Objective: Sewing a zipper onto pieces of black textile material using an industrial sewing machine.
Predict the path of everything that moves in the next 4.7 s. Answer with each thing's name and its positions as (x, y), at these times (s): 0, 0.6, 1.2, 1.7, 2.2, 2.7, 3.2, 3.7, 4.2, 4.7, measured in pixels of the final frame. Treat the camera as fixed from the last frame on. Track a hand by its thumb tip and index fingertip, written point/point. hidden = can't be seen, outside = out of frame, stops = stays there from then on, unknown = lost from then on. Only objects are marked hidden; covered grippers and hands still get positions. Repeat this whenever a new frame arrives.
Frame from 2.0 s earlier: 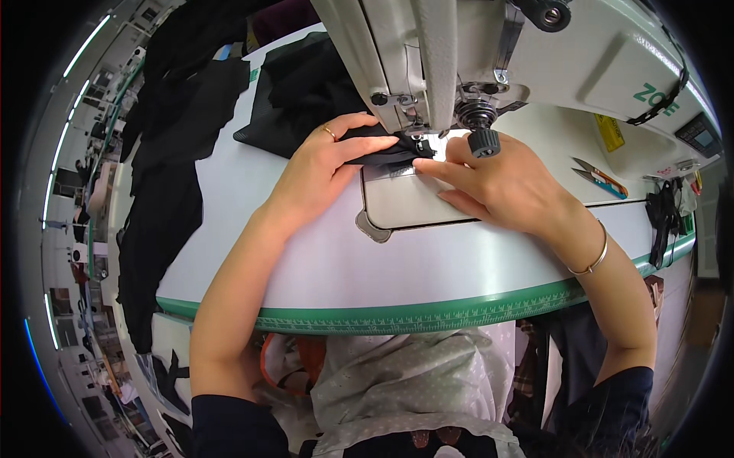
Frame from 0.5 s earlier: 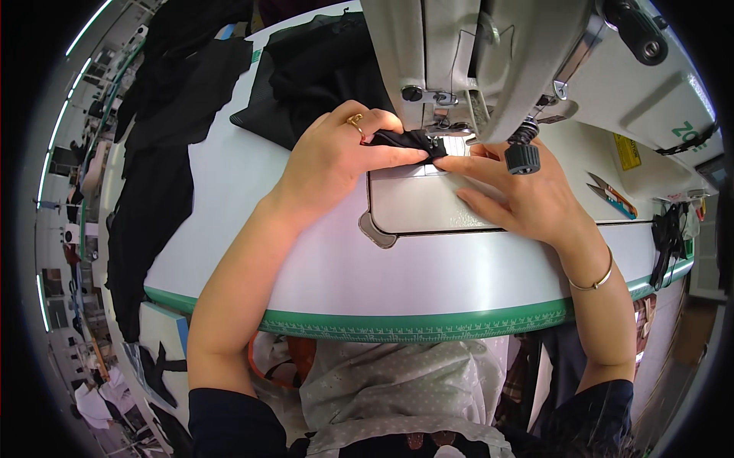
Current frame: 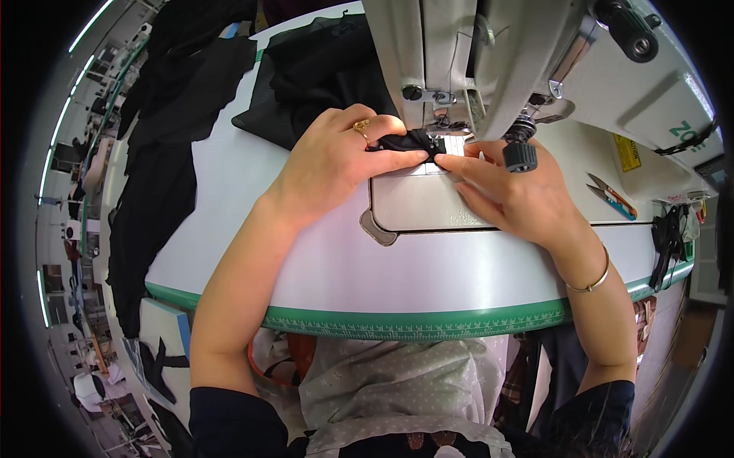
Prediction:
black fabric piece with zipper: (315, 80) (288, 84) (315, 90) (313, 88) (312, 89) (313, 87) (316, 91) (319, 92) (322, 91) (320, 86)
left hand: (383, 162)/(413, 156) (374, 112)/(394, 107) (394, 176)/(402, 168) (406, 154)/(405, 157) (406, 151)/(405, 149) (408, 163)/(416, 156) (407, 182)/(419, 162) (400, 185)/(417, 159) (401, 184)/(417, 157) (398, 171)/(416, 143)
right hand: (462, 185)/(455, 170) (464, 180)/(453, 165) (470, 173)/(447, 157) (478, 173)/(460, 157) (470, 188)/(448, 164) (467, 193)/(442, 163) (465, 189)/(451, 165) (463, 185)/(452, 164) (468, 182)/(454, 160) (476, 170)/(452, 143)

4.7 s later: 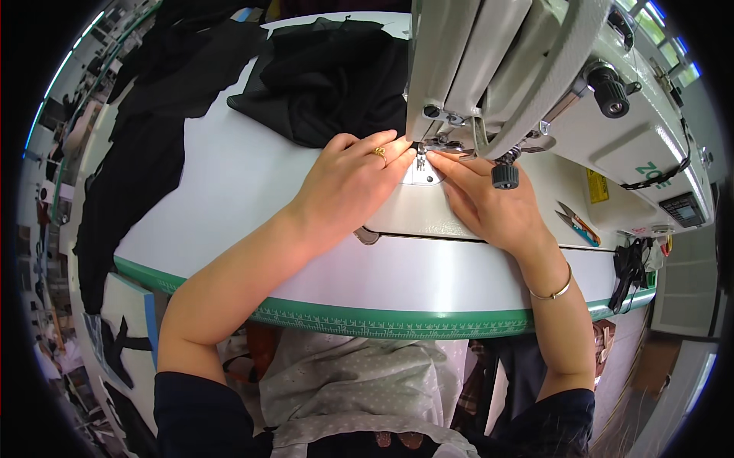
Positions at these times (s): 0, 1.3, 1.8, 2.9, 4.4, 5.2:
black fabric piece with zipper: (327, 86) (255, 187) (258, 163) (233, 312) outside (272, 391)
left hand: (384, 178)/(405, 155) (261, 253)/(252, 206) (226, 202)/(220, 190) (156, 273)/(155, 279) (166, 387)/(166, 384) (148, 297)/(154, 308)
right hand: (456, 186)/(438, 159) (417, 239)/(418, 221) (322, 209)/(318, 175) (344, 219)/(330, 228) outside (445, 389)/(488, 330)

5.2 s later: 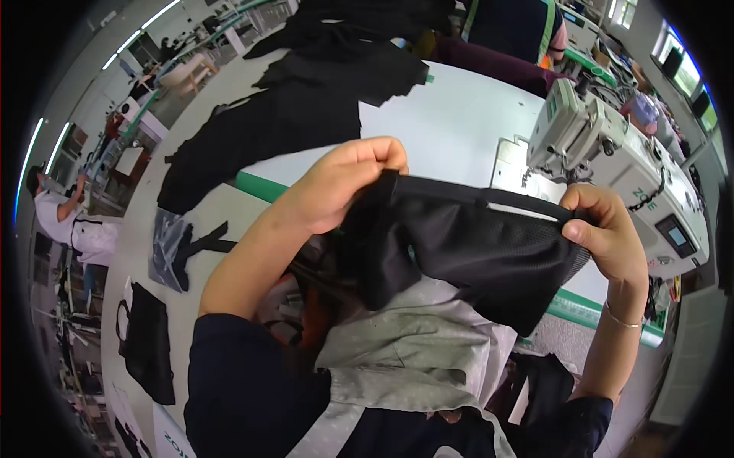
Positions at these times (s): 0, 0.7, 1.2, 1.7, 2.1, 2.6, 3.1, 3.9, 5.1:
black fabric piece with zipper: (464, 246) (513, 294) (507, 295) (494, 307) (489, 305) (493, 309) (496, 298) (549, 365) (589, 391)
left hand: (394, 173)/(397, 181) (456, 258)/(461, 255) (451, 256)/(446, 249) (431, 277)/(420, 261) (442, 276)/(443, 264) (454, 303)/(455, 288) (455, 273)/(440, 268) (493, 314)/(511, 323) (594, 408)/(610, 384)
right hand: (558, 230)/(566, 231) (586, 267)/(582, 271) (602, 280)/(604, 278) (598, 323)/(604, 310) (599, 309)/(603, 301) (582, 299)/(590, 297) (570, 297)/(576, 294) (576, 410)/(585, 410) (593, 382)/(600, 372)

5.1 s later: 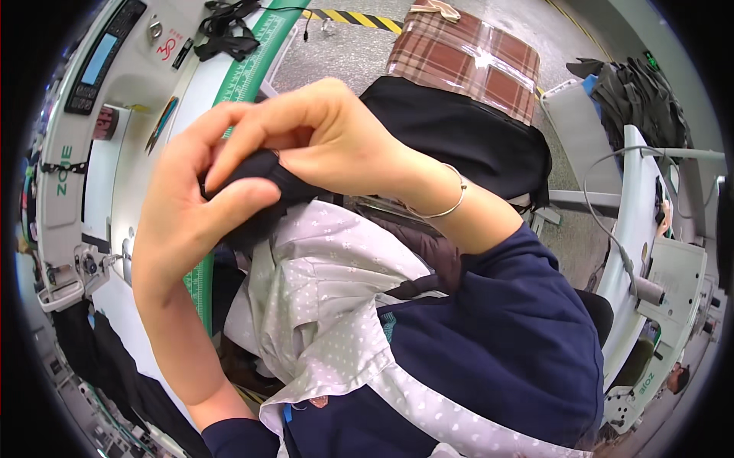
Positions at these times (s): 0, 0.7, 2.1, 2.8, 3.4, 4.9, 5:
black fabric piece with zipper: (262, 189) (197, 234) (241, 232) (333, 201) (365, 207) (450, 145) (448, 146)
left hand: (280, 182)/(266, 118) (138, 173)/(145, 166) (203, 207)/(216, 201) (271, 187)/(263, 177) (337, 225)/(334, 216) (359, 134)/(351, 101) (341, 175)/(333, 146)
right hand: (261, 163)/(230, 171) (329, 185)/(327, 186) (372, 135)/(379, 163) (415, 143)/(429, 151) (387, 227)/(413, 212) (539, 162)/(549, 165) (538, 162)/(547, 164)

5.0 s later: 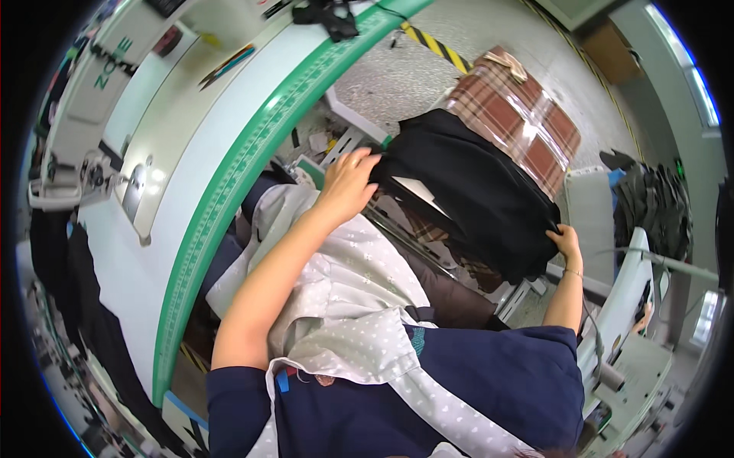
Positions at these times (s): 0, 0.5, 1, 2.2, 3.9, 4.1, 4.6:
black fabric piece with zipper: (476, 195) (451, 176) (442, 151) hidden (344, 200) stops
long black fabric panel: (103, 321) (103, 321) (103, 321) (124, 407) (132, 295) stops
left hand: (371, 189)/(374, 159) (292, 248)/(296, 230) (296, 250)/(297, 238) (86, 354)/(84, 348) (121, 362)/(101, 351) outside unknown
right hand: (545, 232)/(553, 236) (456, 136)/(453, 129) (464, 104)/(469, 94) (183, 220)/(184, 220) (203, 144)/(188, 139) (201, 147)/(188, 141) (218, 95)/(205, 85)

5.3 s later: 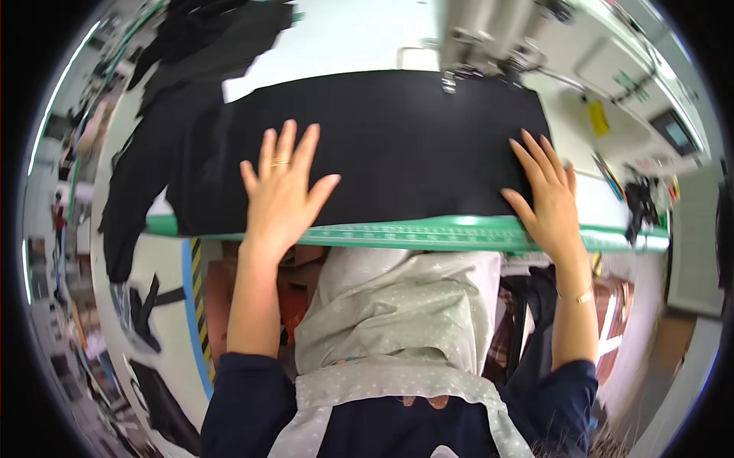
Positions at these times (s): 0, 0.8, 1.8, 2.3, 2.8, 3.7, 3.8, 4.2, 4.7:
long black fabric panel: (367, 149) (368, 145) (368, 145) (368, 145) (368, 145) (368, 145) (368, 145) (368, 145) (402, 197)
black zipper: (164, 299) (176, 289) (229, 249) (371, 187) (391, 197) (373, 208) (385, 195) (411, 235) hidden
left hand: (328, 178)/(309, 129) (161, 303)/(158, 299) (170, 236)/(179, 223) (306, 166)/(311, 167) (397, 233)/(425, 247) (357, 205)/(366, 181) (368, 209)/(352, 156) (388, 238)/(377, 223) (397, 164)/(390, 159)
right hand: (506, 193)/(517, 146) (578, 180)/(566, 166) (456, 244)/(442, 195) (445, 210)/(427, 214) (427, 259)/(425, 248) (431, 267)/(428, 253) (431, 264)/(428, 252) (445, 255)/(441, 247) (495, 235)/(492, 175)

